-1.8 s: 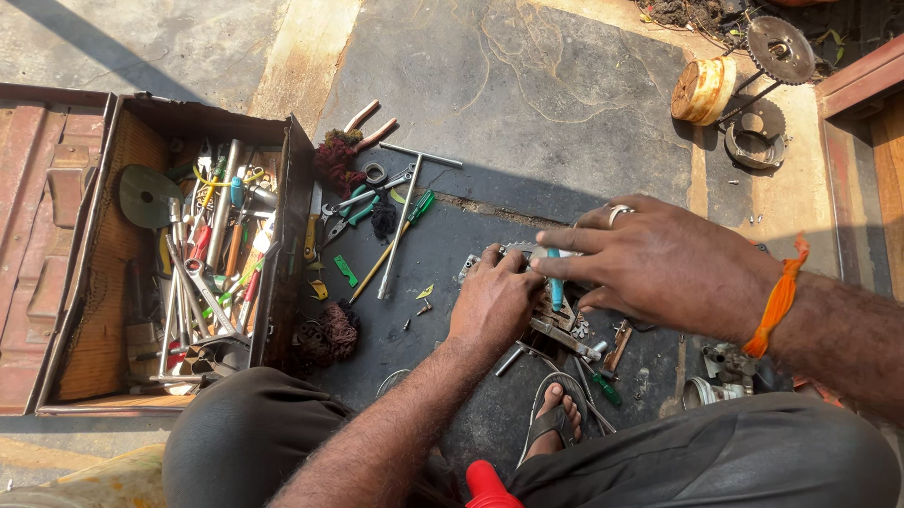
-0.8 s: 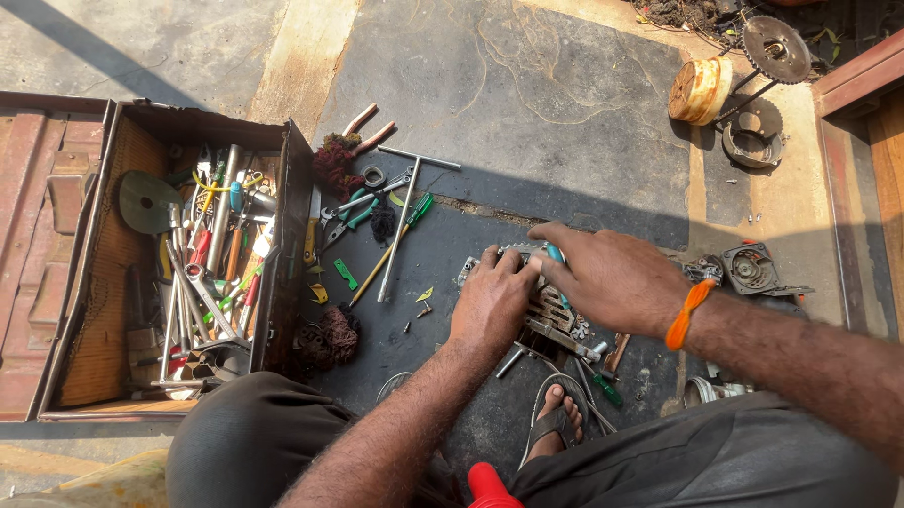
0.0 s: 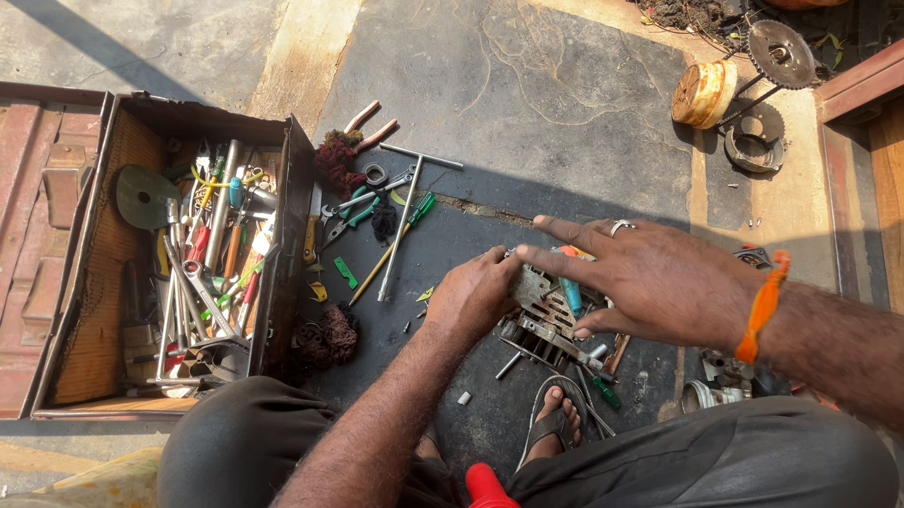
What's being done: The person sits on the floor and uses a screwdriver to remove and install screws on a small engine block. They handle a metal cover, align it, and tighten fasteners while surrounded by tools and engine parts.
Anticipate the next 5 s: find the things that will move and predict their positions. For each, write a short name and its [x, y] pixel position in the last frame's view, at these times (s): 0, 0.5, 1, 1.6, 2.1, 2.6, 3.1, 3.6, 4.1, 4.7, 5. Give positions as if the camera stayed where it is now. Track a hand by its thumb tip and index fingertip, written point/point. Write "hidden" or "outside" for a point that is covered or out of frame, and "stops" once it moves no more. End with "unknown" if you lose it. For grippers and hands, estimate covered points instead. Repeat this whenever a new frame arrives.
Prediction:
blue-handled screwdriver: [571, 294] [546, 292] [544, 294] [574, 273] [675, 281] [589, 313] stops
small metal engine block: [545, 303] [540, 306] [542, 305] [549, 302] [555, 299] [553, 297] [539, 294] [537, 296] [544, 302] [567, 295] [566, 280]
left hand: [513, 306]/[514, 265] [518, 308]/[513, 265] [515, 311]/[515, 260] [521, 320]/[520, 269] [520, 300]/[517, 272] [508, 293]/[493, 276] [488, 280]/[486, 266] [479, 265]/[459, 282] [483, 264]/[477, 285] [483, 245]/[504, 270] [512, 231]/[490, 249]
right hand: [575, 338]/[517, 247] [554, 312]/[555, 272] [536, 315]/[550, 270] [561, 283]/[572, 260] [652, 275]/[650, 282] [602, 283]/[610, 280] [603, 272]/[609, 268] [571, 266]/[596, 243] [591, 276]/[593, 256] [660, 257]/[600, 260] [658, 249]/[600, 248]

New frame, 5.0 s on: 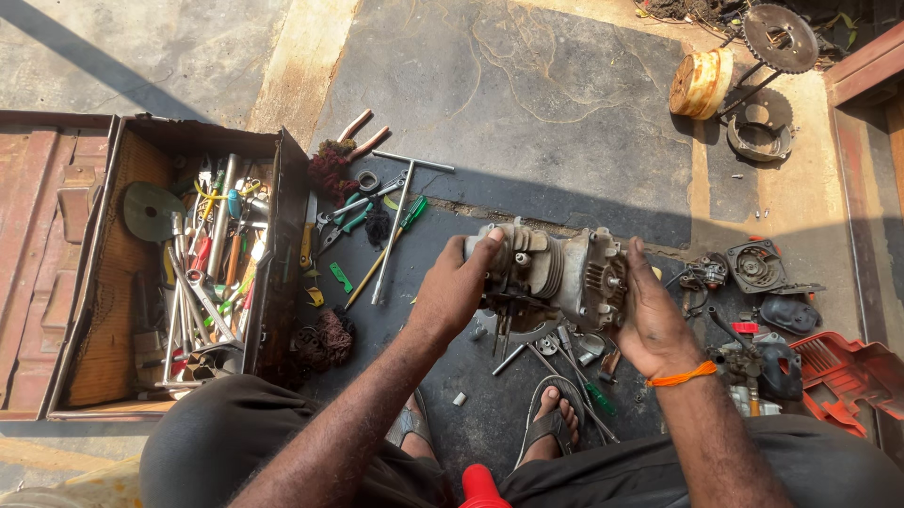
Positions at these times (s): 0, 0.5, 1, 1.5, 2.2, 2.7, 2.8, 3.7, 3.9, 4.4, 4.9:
small metal engine block: [551, 278] [555, 274] [543, 284] [536, 293] [519, 289] [531, 295] stops
star-shaped metal plate: hidden hidden hidden hidden hidden hidden hidden [573, 275] [566, 282] [554, 286] [550, 290]
left hand: [491, 231]/[478, 250] [572, 232]/[515, 203] [498, 212]/[470, 221] [453, 228]/[452, 253] [462, 231]/[438, 245] [486, 240]/[448, 245] [488, 239]/[449, 245] [532, 272]/[489, 232] [532, 283]/[495, 229] stops
right hand: [640, 244]/[588, 245] [614, 255]/[550, 264] [616, 270]/[582, 298] [608, 285]/[586, 290] [598, 284]/[607, 283] [582, 321]/[587, 301] [583, 325]/[589, 302] [591, 272]/[585, 253] [575, 281]/[570, 265] [565, 280]/[570, 268] [552, 296]/[556, 280]

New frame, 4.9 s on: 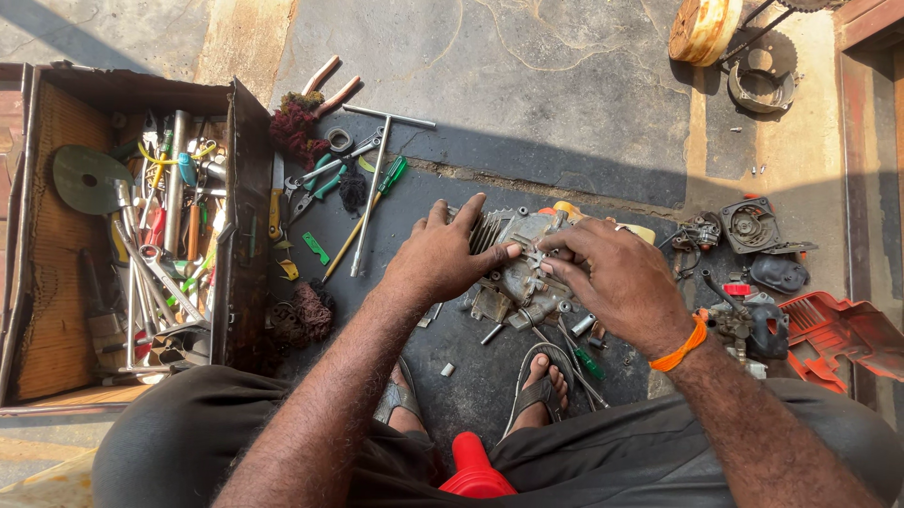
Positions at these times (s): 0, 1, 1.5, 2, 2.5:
round metal pulley cup: hidden hidden hidden [636, 223] [552, 255]
right hand: [544, 267]/[548, 249] [514, 312]/[521, 302] [518, 319]/[519, 306] [631, 246]/[643, 199] [551, 287]/[545, 223]

